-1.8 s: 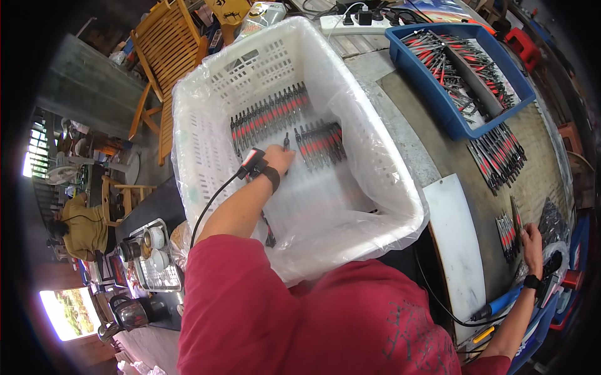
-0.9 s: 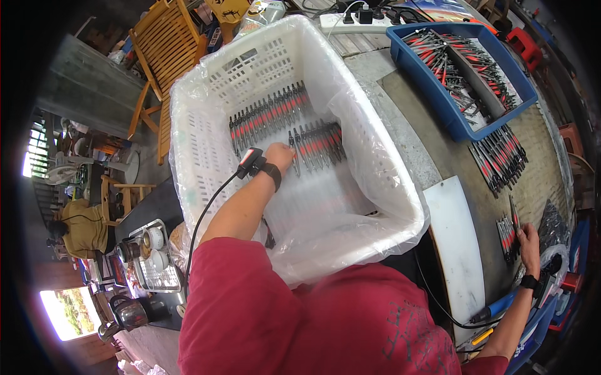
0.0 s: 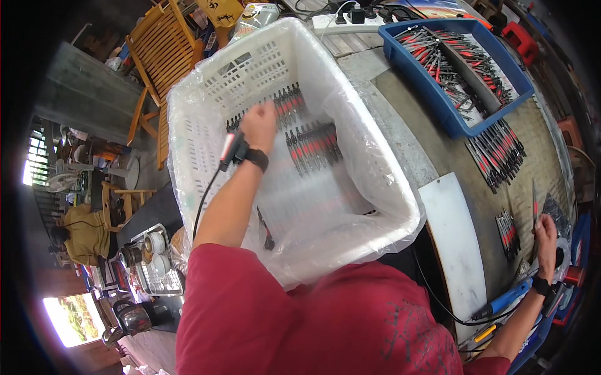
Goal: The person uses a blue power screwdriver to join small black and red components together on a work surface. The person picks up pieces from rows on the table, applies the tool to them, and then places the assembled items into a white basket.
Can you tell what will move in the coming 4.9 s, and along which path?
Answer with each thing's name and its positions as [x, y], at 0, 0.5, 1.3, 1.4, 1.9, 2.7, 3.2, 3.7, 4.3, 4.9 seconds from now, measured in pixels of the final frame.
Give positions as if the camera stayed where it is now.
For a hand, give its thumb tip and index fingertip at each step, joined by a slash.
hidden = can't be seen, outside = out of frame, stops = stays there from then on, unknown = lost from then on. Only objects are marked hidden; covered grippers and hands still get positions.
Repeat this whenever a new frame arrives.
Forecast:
black and red pen-shaped tool: [535, 206] [483, 181] [365, 93] [308, 87] [278, 152] [287, 154] [288, 155] hidden hidden [287, 154]
black and red pen-shaped tool: hidden hidden hidden hidden hidden [513, 227] [520, 228] [515, 222] [488, 213] [268, 93]
left hand: [274, 102]/[268, 112] [452, 150]/[467, 143] [340, 104]/[343, 101] [299, 94]/[298, 95] [280, 150]/[276, 153] [290, 149]/[286, 152] [288, 148]/[285, 152] [274, 78]/[276, 86] [470, 209]/[477, 201] [273, 99]/[273, 98]
right hand: [537, 220]/[537, 225] [500, 201]/[505, 193] [534, 222]/[535, 221] [528, 232]/[529, 230] [520, 236]/[523, 232] [519, 237]/[521, 237] [525, 238]/[524, 239] [523, 237]/[526, 236] [512, 223]/[521, 204] [512, 241]/[515, 236]

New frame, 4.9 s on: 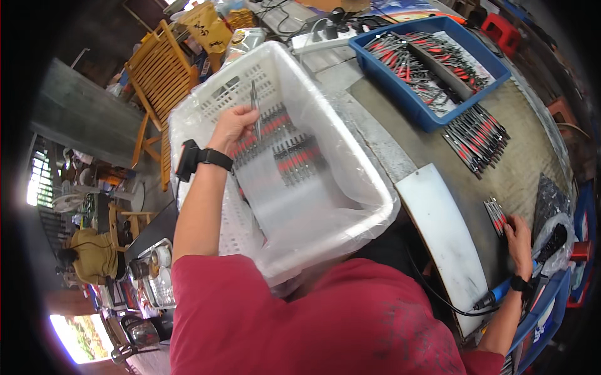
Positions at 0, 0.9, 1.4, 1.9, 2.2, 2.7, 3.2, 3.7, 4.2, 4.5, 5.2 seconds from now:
black and red pen-shaped tool: [255, 111] [275, 169] [276, 170] hidden hidden hidden hidden [272, 170] hidden hidden hidden
black and red pen-shaped tool: hidden [511, 216] [510, 211] [494, 193] [449, 181] [389, 122] [261, 123] [261, 164] [269, 171] stops
left hand: [260, 115]/[261, 115] [275, 166]/[274, 171] [275, 164]/[276, 169] [266, 130]/[261, 140] [379, 129]/[392, 117] [365, 130]/[370, 120] [262, 127]/[260, 131] [261, 163]/[258, 166] [272, 171]/[269, 172] [272, 171]/[269, 175] [271, 172]/[271, 177]
right hand: [508, 226]/[511, 220] [517, 223]/[517, 225] [515, 219]/[517, 221] [501, 201]/[505, 203] [468, 192]/[475, 189] [519, 195]/[521, 184] [505, 234]/[508, 229] stops

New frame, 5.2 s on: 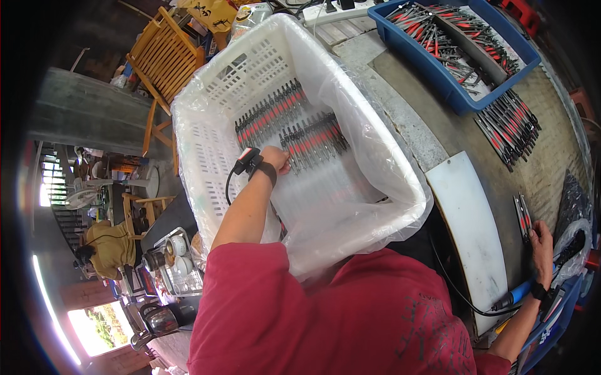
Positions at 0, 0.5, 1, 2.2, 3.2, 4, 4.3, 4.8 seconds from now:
black and red pen-shaped tool: [527, 217] [527, 218] [546, 202] [276, 152] [274, 161] hidden hidden hidden
black and red pen-shaped tool: [521, 219] [521, 219] [521, 219] [521, 219] [521, 219] [519, 222] [513, 224] [464, 246]
left hand: [288, 153]/[288, 158] [280, 138]/[272, 149] [350, 52]/[353, 47] [279, 142]/[276, 147] [280, 152]/[276, 159] [253, 80]/[258, 86] [384, 125]/[395, 112] [454, 245]/[463, 238]
right hand: [532, 232]/[535, 230] [533, 234]/[536, 232] [553, 226]/[553, 221] [573, 237]/[578, 222] [566, 239]/[570, 225] [526, 240]/[531, 239] [528, 248]/[536, 242] [473, 261]/[487, 247]

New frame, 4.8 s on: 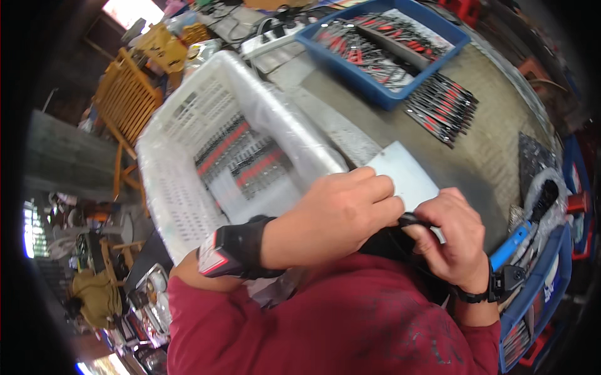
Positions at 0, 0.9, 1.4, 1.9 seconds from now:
black and red pen-shaped tool: [402, 219] [230, 188] [238, 187] [238, 185]
left hand: [386, 218]/[391, 208] [229, 179]/[229, 184] [236, 183]/[235, 186] [237, 182]/[235, 186]
right hand: [410, 228]/[419, 210] [534, 195]/[539, 175] [528, 195]/[532, 174] [526, 196]/[531, 176]

